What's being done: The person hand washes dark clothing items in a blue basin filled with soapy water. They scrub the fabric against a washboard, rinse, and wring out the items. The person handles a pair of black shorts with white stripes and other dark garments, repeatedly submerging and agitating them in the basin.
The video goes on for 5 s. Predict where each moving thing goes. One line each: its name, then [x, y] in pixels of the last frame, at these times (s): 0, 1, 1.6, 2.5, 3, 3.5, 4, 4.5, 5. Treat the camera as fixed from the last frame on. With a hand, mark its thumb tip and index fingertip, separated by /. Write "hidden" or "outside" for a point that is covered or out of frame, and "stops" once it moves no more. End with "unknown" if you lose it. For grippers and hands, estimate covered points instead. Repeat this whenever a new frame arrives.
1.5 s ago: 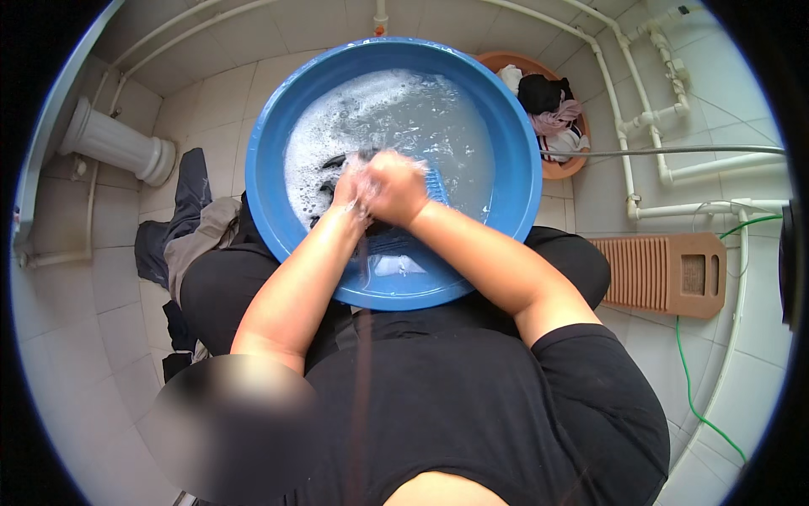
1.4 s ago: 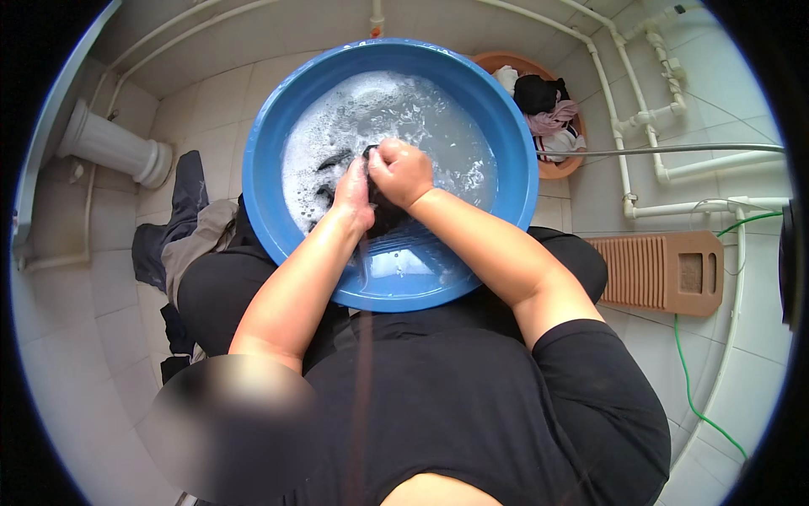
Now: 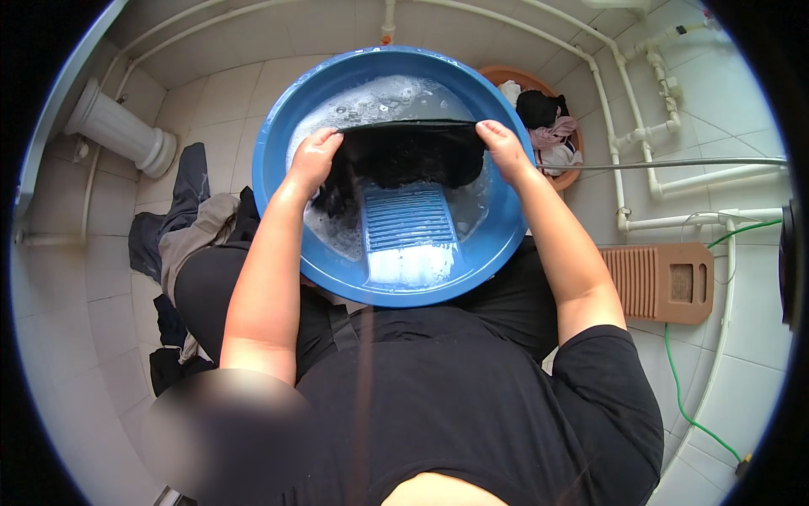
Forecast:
wet black garment: [402, 154] [388, 192] [410, 171] [400, 174] [391, 187] [396, 191] [375, 179] [384, 176] [386, 173]
left hand: [341, 134]/[347, 135] [382, 158]/[400, 162] [399, 148]/[395, 152] [355, 154]/[377, 164] [368, 157]/[386, 161] [407, 164]/[416, 170] [349, 142]/[375, 152] [369, 156]/[376, 168] [377, 150]/[390, 130]
right hand: [476, 125]/[468, 127] [381, 164]/[388, 173] [442, 127]/[453, 141] [357, 210]/[367, 204] [387, 170]/[393, 182] [409, 135]/[411, 148] [385, 182]/[380, 153] [354, 203]/[367, 209] [408, 183]/[404, 168]

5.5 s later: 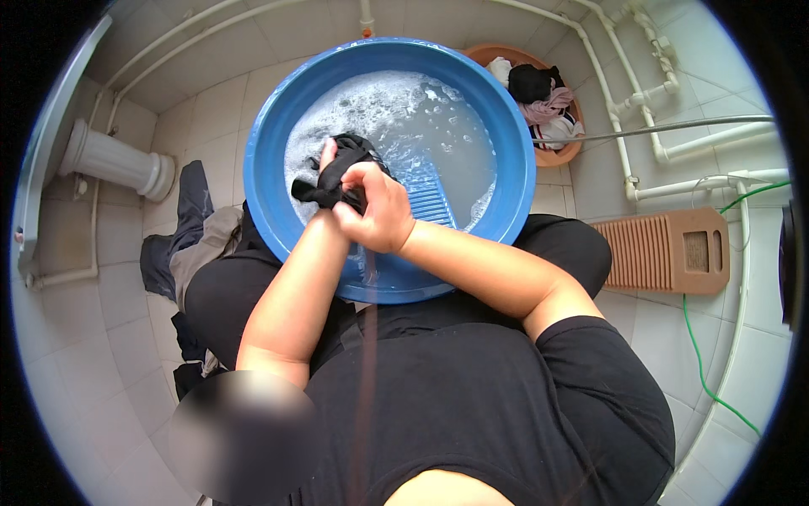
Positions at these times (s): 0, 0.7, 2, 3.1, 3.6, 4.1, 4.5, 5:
wet black garment: [344, 171] [402, 147] [420, 155] [406, 113] [390, 171] [398, 199] [395, 191] [395, 193]
left hand: [329, 141]/[353, 152] [359, 110]/[400, 109] [409, 172]/[385, 132] [337, 105]/[369, 66] [337, 141]/[367, 140] [384, 170]/[380, 172] [378, 159]/[365, 157] [384, 164]/[375, 166]
right hand: [340, 206]/[347, 187] [434, 109]/[436, 121] [464, 125]/[469, 114] [433, 92]/[400, 98] [415, 136]/[388, 148] [402, 185]/[410, 183] [393, 157]/[405, 152] [389, 167]/[402, 160]

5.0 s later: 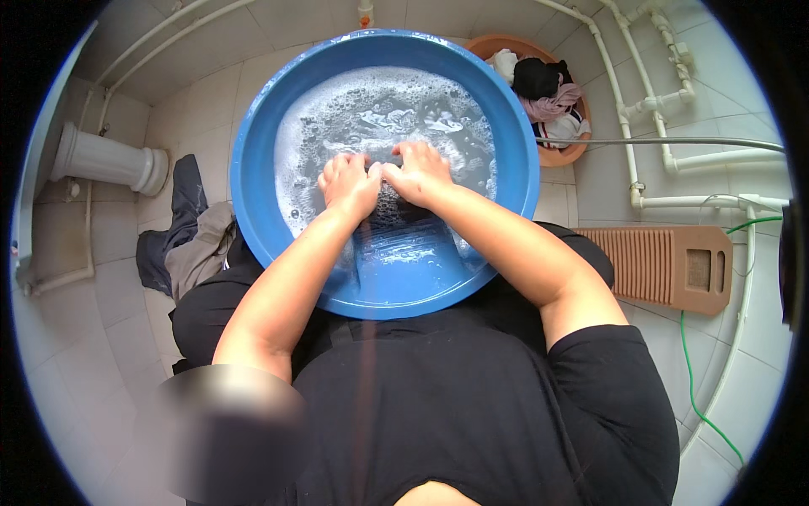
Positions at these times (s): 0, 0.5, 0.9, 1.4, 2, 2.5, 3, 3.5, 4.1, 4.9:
wet black garment: [389, 200] [390, 204] [397, 231] [392, 234] [373, 159] [355, 128] [347, 119] [323, 131] [367, 176] [392, 201]
left hand: [378, 169]/[369, 170] [379, 169]/[376, 174] [397, 227]/[385, 222] [387, 214]/[385, 216] [333, 164]/[319, 172] [326, 191]/[328, 180] [328, 179]/[313, 170] [307, 146]/[301, 137] [292, 156]/[335, 124] [390, 188]/[379, 190]
right hand: [384, 173]/[398, 163] [383, 182]/[395, 178] [394, 251]/[398, 224] [392, 226]/[397, 217] [432, 123]/[411, 126] [388, 199]/[392, 186] [384, 197]/[387, 186] [382, 192]/[386, 184] [401, 113]/[373, 126] [398, 180]/[404, 181]

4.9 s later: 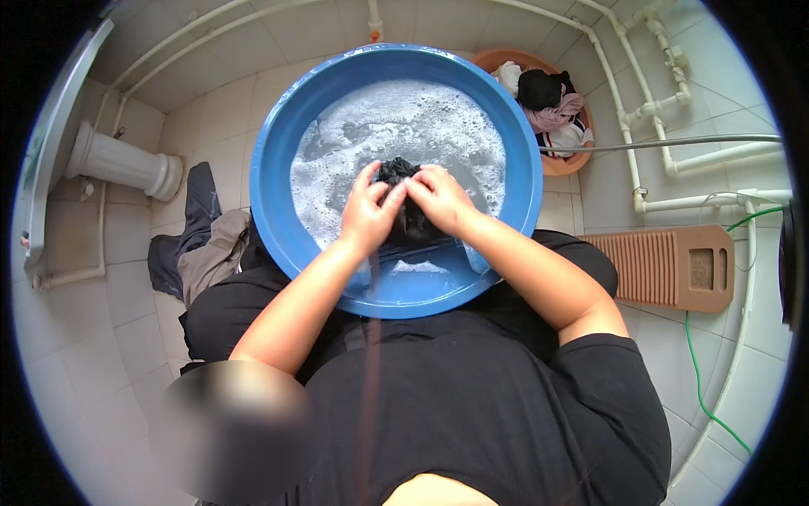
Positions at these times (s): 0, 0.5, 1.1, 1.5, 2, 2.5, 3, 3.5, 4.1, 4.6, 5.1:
wet black garment: [404, 205] [401, 200] [404, 221] [402, 208] [404, 213] [409, 235] [409, 230] [416, 242] [347, 159] [361, 139] [335, 167]
left hand: [403, 192]/[393, 195] [389, 172]/[388, 170] [392, 195]/[388, 189] [395, 177]/[386, 179] [396, 176]/[386, 179] [402, 204]/[395, 202] [409, 240]/[406, 238] [403, 206]/[398, 212] [297, 155]/[291, 150] [342, 189]/[334, 168] [331, 157]/[317, 153]
right hand: [411, 185]/[416, 187] [405, 174]/[417, 171] [405, 199]/[413, 191] [402, 178]/[408, 181] [399, 186]/[408, 187] [402, 204]/[408, 207] [411, 248]/[420, 242] [404, 214]/[404, 213] [435, 151]/[430, 152] [402, 206]/[404, 201] [401, 201]/[404, 198]

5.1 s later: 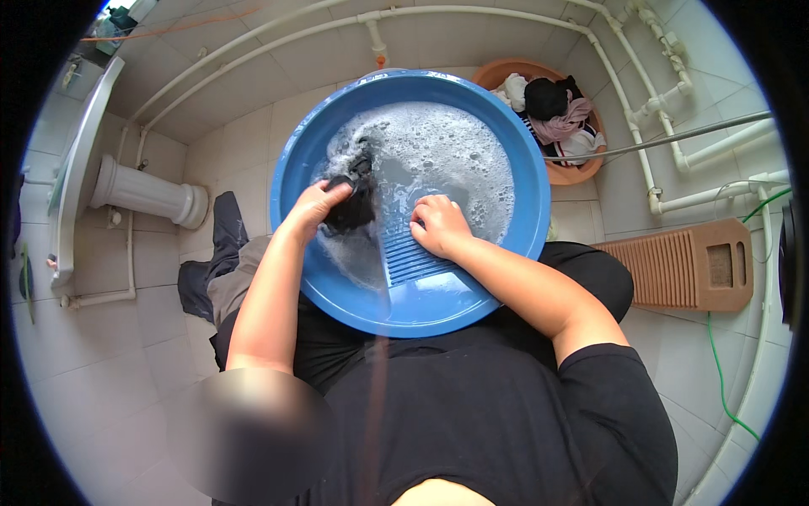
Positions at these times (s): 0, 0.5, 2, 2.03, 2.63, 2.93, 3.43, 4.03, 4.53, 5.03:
wet black garment: [351, 196] [410, 209] [420, 246] [421, 247] [423, 278] [419, 247] [418, 241] [421, 260] [409, 220] [360, 168]
left hand: [346, 188]/[334, 183] [360, 211]/[408, 181] [409, 236]/[406, 233] [412, 240]/[409, 237] [414, 236]/[410, 242] [404, 216]/[399, 217] [403, 204]/[402, 209] [417, 241]/[411, 246] [366, 187]/[373, 199] [355, 230]/[360, 202]
right hand: [415, 225]/[418, 222] [443, 151]/[399, 170] [424, 255]/[433, 243] [424, 260]/[434, 247] [418, 258]/[427, 249] [413, 233]/[425, 217] [407, 221]/[417, 206] [412, 260]/[421, 248] [432, 171]/[425, 183] [410, 224]/[414, 221]

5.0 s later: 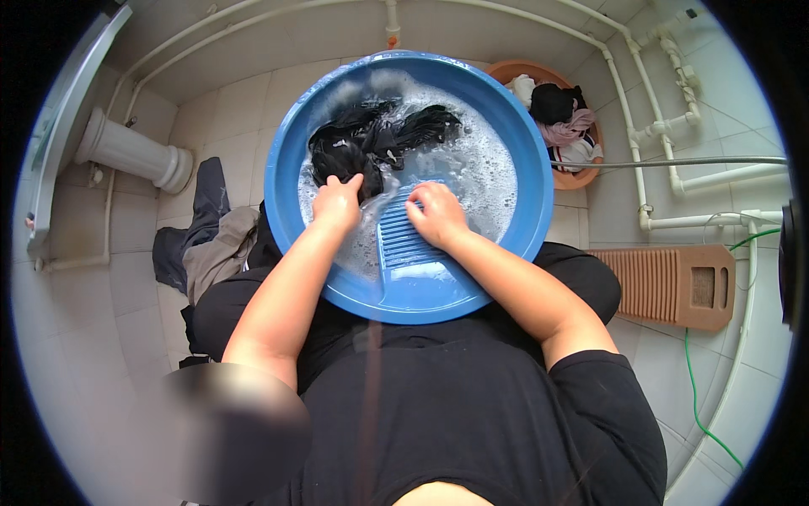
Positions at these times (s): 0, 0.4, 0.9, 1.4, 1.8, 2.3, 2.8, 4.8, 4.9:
wet black garment: [364, 142] [367, 128] [365, 138] [423, 160] [402, 193] [416, 210] [415, 214] [422, 247] [422, 247]
left hand: [350, 205]/[358, 177] [356, 176]/[347, 174] [335, 183]/[337, 158] [405, 168]/[423, 113] [358, 156]/[386, 159] [413, 162]/[410, 177] [400, 176]/[384, 166] [428, 251]/[414, 238] [432, 250]/[419, 243]
right hand: [410, 206]/[413, 203] [409, 209]/[413, 207] [406, 207]/[409, 205] [452, 114]/[398, 133] [421, 160]/[396, 169] [428, 174]/[435, 181] [421, 186]/[435, 184] [419, 267]/[429, 236] [418, 265]/[426, 241]

